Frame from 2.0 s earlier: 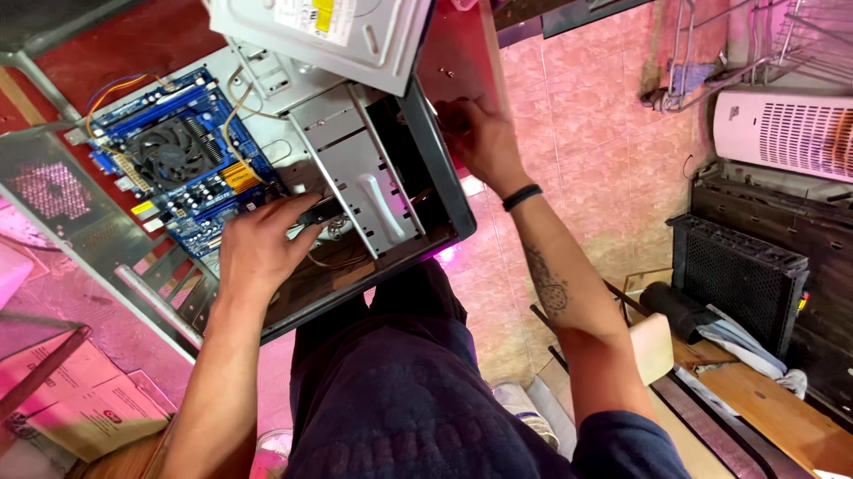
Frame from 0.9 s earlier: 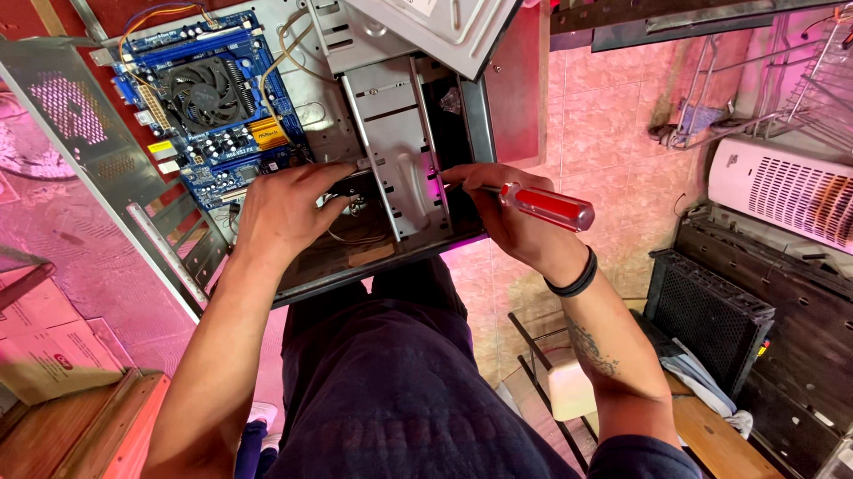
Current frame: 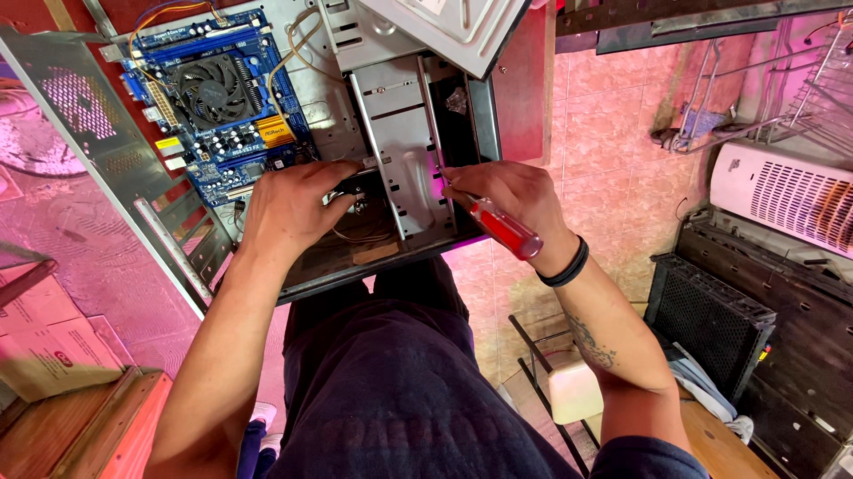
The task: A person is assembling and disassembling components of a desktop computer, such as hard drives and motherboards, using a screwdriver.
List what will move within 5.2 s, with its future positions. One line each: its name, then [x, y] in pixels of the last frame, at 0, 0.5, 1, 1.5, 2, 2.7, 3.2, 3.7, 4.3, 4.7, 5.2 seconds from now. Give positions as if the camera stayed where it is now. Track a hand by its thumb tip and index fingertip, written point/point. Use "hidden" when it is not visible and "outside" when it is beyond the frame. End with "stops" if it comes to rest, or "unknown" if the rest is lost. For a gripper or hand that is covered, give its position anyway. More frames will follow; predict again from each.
red-handled screwdriver: [490, 220] [473, 232] [503, 226] [494, 221] [510, 221] [500, 216] [493, 212] [489, 226] [511, 184] [482, 220] [480, 225]
left hand: [351, 197]/[357, 169] [504, 302]/[487, 209] [558, 253]/[613, 198] [501, 255]/[549, 265] [549, 283]/[546, 262] [537, 250]/[530, 231] [356, 189]/[354, 157] [358, 191]/[357, 160] [357, 191]/[356, 159] [364, 194]/[358, 162] [364, 195]/[360, 163]
right hand: [444, 188]/[447, 189] [461, 175]/[454, 178] [503, 197]/[505, 184] [477, 230]/[490, 206] [487, 215]/[524, 223] [487, 251]/[513, 220] [469, 219]/[471, 197] [487, 224]/[463, 209] [480, 182]/[504, 175] [460, 209]/[463, 188] [472, 214]/[462, 200]

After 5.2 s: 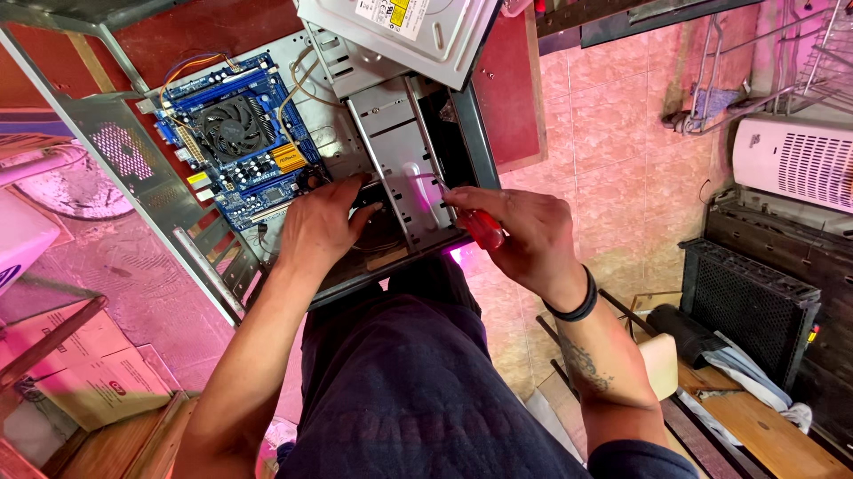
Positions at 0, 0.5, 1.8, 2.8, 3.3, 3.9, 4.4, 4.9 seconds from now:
red-handled screwdriver: [473, 221] [719, 190] [510, 68] [511, 87] stops
left hand: [373, 207]/[366, 178] [371, 204]/[360, 179] [359, 212]/[349, 183] [370, 208]/[360, 182] [366, 207]/[364, 173] stops
right hand: [465, 212]/[452, 199] [730, 199]/[803, 153] [502, 86]/[510, 79] [514, 111]/[514, 108] [401, 186]/[399, 182] [402, 182]/[408, 187] [396, 171]/[396, 179] [395, 173]/[392, 169]

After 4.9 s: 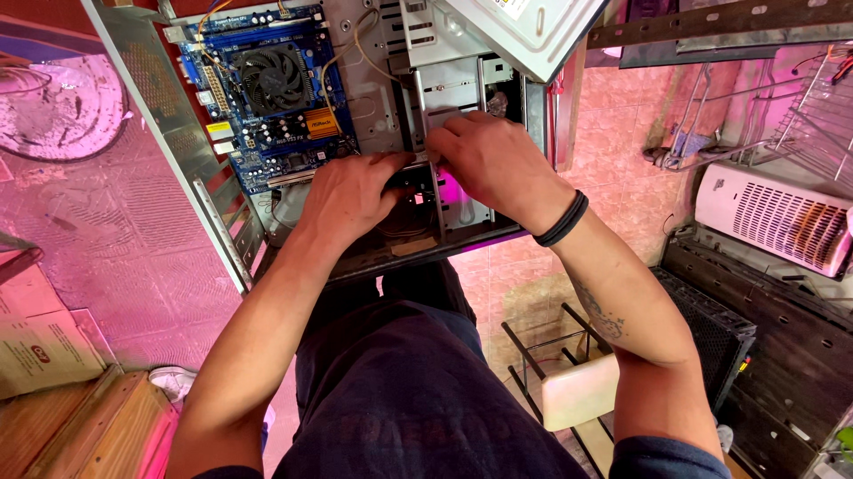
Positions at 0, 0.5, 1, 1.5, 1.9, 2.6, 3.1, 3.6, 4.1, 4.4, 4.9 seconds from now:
red-handled screwdriver: [553, 101] [553, 101] [553, 101] [556, 83] [547, 87] [575, 185] [504, 203] [504, 201] [509, 202] [537, 210] [615, 217]
left hand: [404, 190]/[409, 155] [405, 189]/[408, 155] [397, 190]/[392, 159] [387, 189]/[384, 168] [387, 195]/[384, 172] [401, 191]/[401, 155] [406, 185]/[407, 150] [407, 188]/[406, 153] [407, 188]/[407, 153] [431, 191]/[422, 154] [451, 202]/[441, 190]
right hand: [444, 159]/[444, 155] [488, 153]/[489, 142] [554, 170]/[546, 183] [541, 115]/[551, 117] [536, 100]/[553, 90] [549, 185]/[593, 160] [484, 205]/[511, 180] [489, 203]/[513, 180] [497, 204]/[525, 180] [522, 207]/[561, 185] [615, 223]/[681, 189]

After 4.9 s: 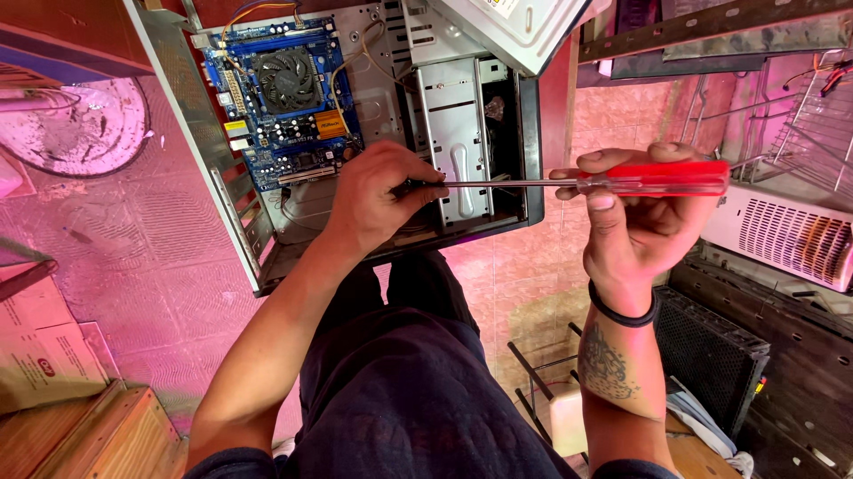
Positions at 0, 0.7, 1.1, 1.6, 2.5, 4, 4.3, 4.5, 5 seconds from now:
red-handled screwdriver: [600, 182] [616, 229] [617, 239] [601, 232] [516, 174] [504, 195] hidden hidden hidden
left hand: [449, 192]/[439, 179] [453, 194]/[440, 186] [452, 190]/[436, 194] [452, 195]/[437, 169] [560, 197]/[564, 160] [529, 237]/[495, 194] [526, 191]/[506, 190] [503, 197]/[491, 190] [507, 222]/[490, 191]
right hand: [601, 192]/[660, 156] [616, 238]/[687, 213] [608, 245]/[680, 225] [582, 239]/[667, 232] [501, 178]/[541, 142] [462, 188]/[508, 186] [489, 175]/[501, 180] [456, 186]/[456, 183] [481, 166]/[483, 184]

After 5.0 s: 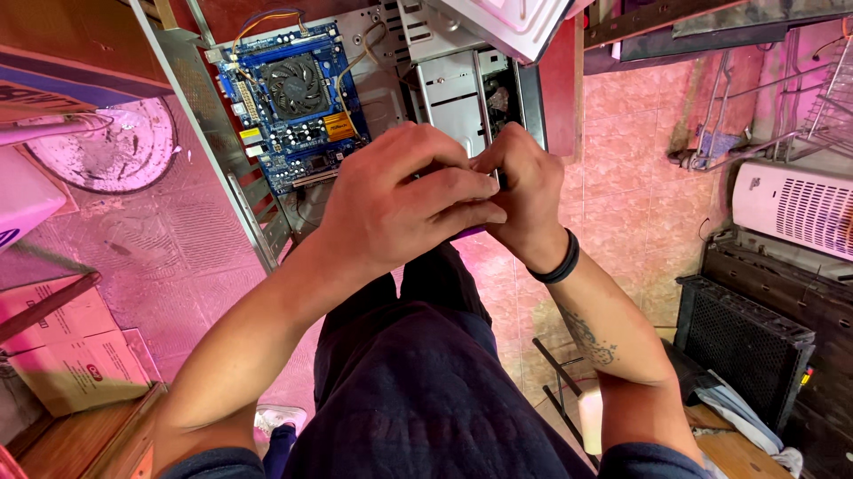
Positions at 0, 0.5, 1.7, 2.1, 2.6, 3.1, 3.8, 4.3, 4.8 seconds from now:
red-handled screwdriver: hidden hidden hidden hidden [469, 176] [494, 180] [496, 187] [485, 180] [482, 170]
left hand: [506, 211]/[488, 182] [503, 231]/[504, 200] [511, 193]/[511, 199] [473, 182]/[519, 182] [498, 173]/[482, 156] [510, 215]/[496, 177] [525, 200]/[505, 207] [492, 194]/[490, 163] [421, 182]/[418, 147]
right hand: [484, 160]/[487, 177] [462, 176]/[493, 183] [476, 172]/[494, 176] [457, 190]/[470, 164] [464, 182]/[456, 162] [455, 170]/[490, 174] [481, 166]/[491, 185] [456, 171]/[486, 165] [456, 176]/[501, 107]

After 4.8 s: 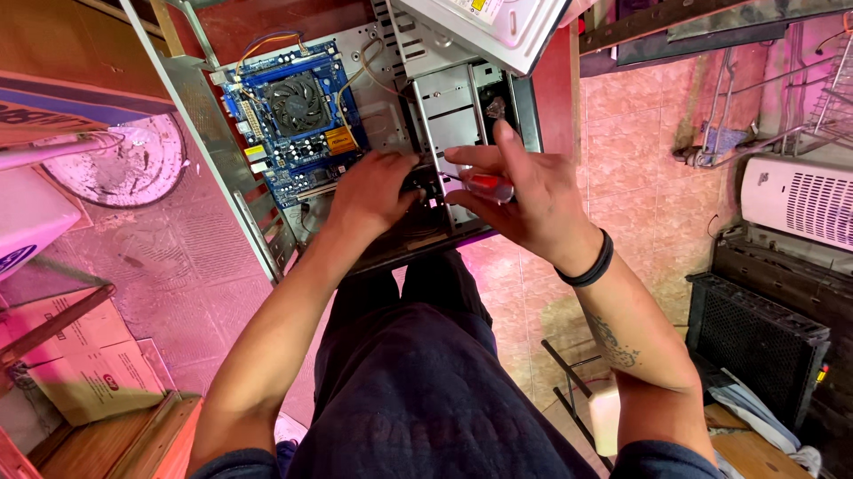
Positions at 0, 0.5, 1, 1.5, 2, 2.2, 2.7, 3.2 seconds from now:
red-handled screwdriver: [477, 182] [480, 200] [478, 183] [488, 202] [470, 190] [467, 194] [534, 184] [561, 159]
right hand: [452, 188]/[492, 123] [484, 210]/[460, 185] [466, 203]/[461, 191] [475, 210]/[465, 210] [459, 213]/[457, 191] [476, 218]/[461, 204] [543, 191]/[582, 169] [537, 154]/[555, 128]

